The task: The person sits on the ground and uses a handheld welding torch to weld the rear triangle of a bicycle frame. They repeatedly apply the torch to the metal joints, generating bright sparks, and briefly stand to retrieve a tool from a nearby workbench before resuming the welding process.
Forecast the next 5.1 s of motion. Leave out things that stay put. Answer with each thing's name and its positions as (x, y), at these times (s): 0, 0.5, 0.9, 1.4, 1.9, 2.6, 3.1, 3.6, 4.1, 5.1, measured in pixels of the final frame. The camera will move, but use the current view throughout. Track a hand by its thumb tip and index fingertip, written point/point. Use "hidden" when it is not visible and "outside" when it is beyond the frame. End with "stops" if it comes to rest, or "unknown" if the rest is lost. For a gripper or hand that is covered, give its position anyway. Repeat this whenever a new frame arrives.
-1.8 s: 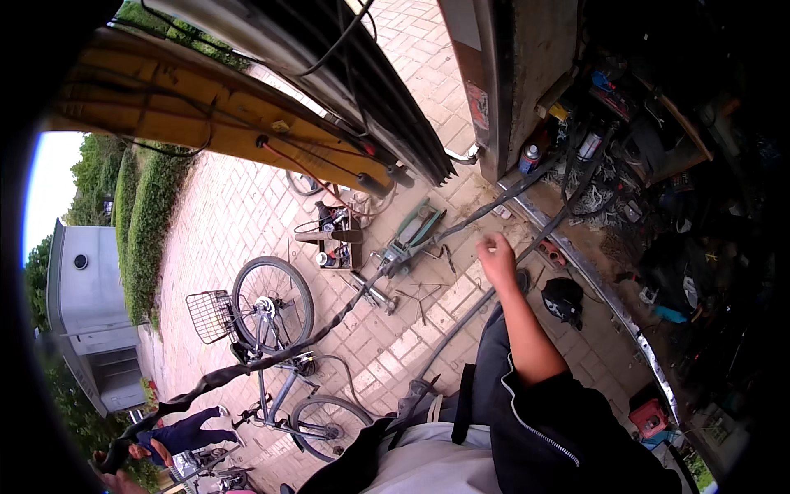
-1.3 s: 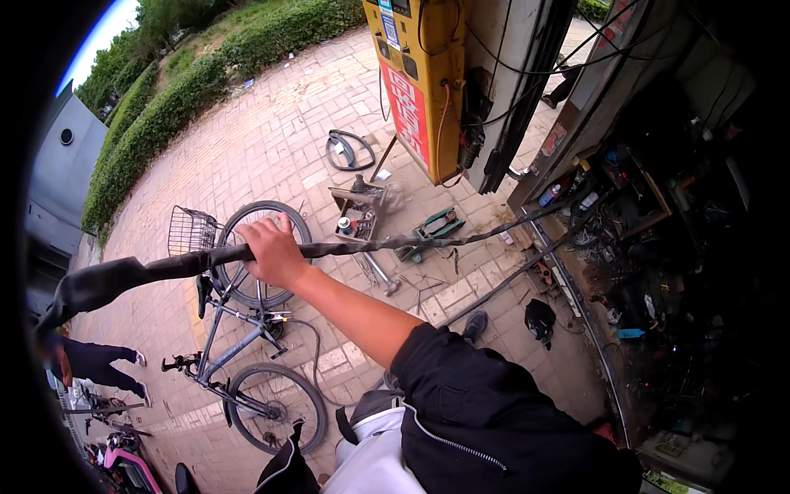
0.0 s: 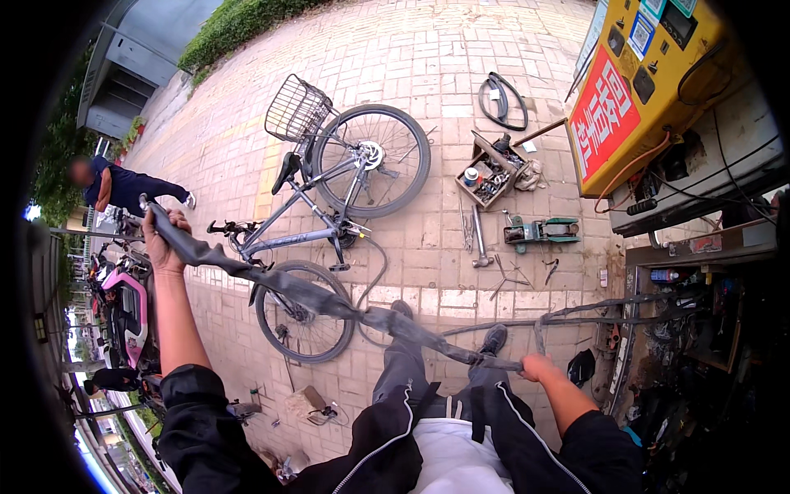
black welding torch with cable: (162, 225) (342, 234) (380, 244) (394, 194) (390, 178) (383, 182) stops
left hand: (149, 211)/(164, 212) (349, 230)/(351, 228) (390, 245)/(386, 236) (374, 219)/(379, 221) (373, 214)/(389, 217) (377, 199)/(386, 197) stops
right hand: (520, 376)/(524, 370) (466, 333)/(476, 319) (370, 240)/(383, 238) (394, 192)/(397, 203) (385, 177)/(390, 177) (379, 179)/(386, 182) (378, 178)/(382, 183) stops

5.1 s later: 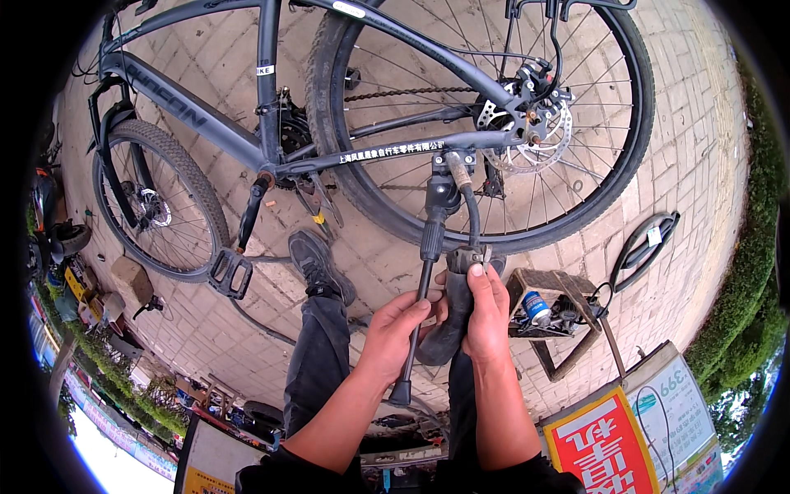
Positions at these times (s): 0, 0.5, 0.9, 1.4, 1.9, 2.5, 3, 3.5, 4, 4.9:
black welding torch with cable: (463, 269) (462, 269) (466, 270) (460, 266) (458, 266) (458, 267) (459, 266) (462, 270) (459, 267) (481, 292)
left hand: (424, 303)/(439, 291) (426, 302)/(442, 296) (425, 302)/(440, 292) (425, 302)/(440, 292) (425, 303)/(439, 293) (424, 303)/(438, 292) (425, 303)/(440, 294) (426, 301)/(441, 291) (427, 304)/(440, 294) (404, 336)/(421, 317)
right hand: (476, 265)/(458, 268) (475, 264)/(458, 267) (478, 265)/(458, 267) (475, 259)/(454, 267) (472, 257)/(452, 265) (474, 260)/(455, 266) (473, 258)/(455, 266) (476, 264)/(454, 268) (474, 261)/(455, 265) (496, 286)/(478, 283)

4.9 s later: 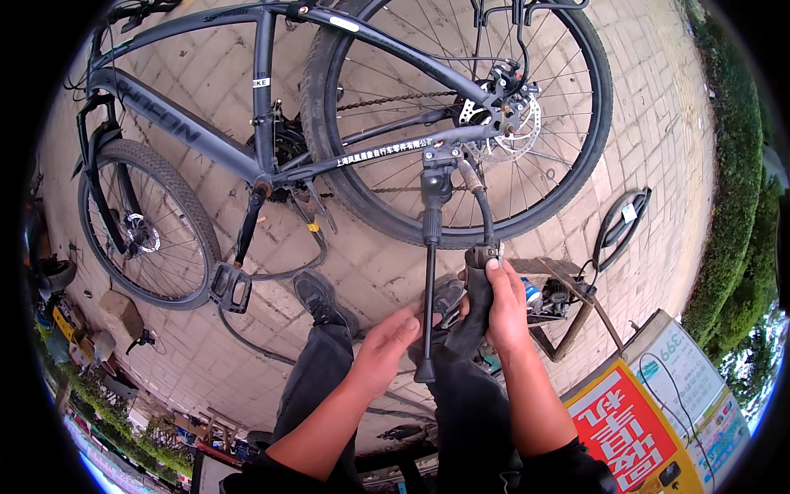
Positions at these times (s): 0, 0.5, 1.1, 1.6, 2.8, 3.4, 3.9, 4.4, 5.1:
black welding torch with cable: (479, 269) (470, 253) (462, 250) stops
left hand: (415, 319)/(424, 304) (421, 273)/(431, 270) (455, 267)/(458, 255) (459, 267)/(452, 261) (459, 264)/(453, 261) (459, 263)/(456, 258) (458, 264)/(458, 256) (458, 261)/(454, 259) (460, 265)/(460, 255)
right hand: (492, 261)/(474, 263) (486, 248)/(466, 249) (475, 241)/(460, 247) (471, 239)/(457, 242) (470, 239)/(455, 244) (473, 240)/(456, 244) (472, 248)/(457, 243) (470, 247)/(454, 242) (474, 252)/(461, 239)

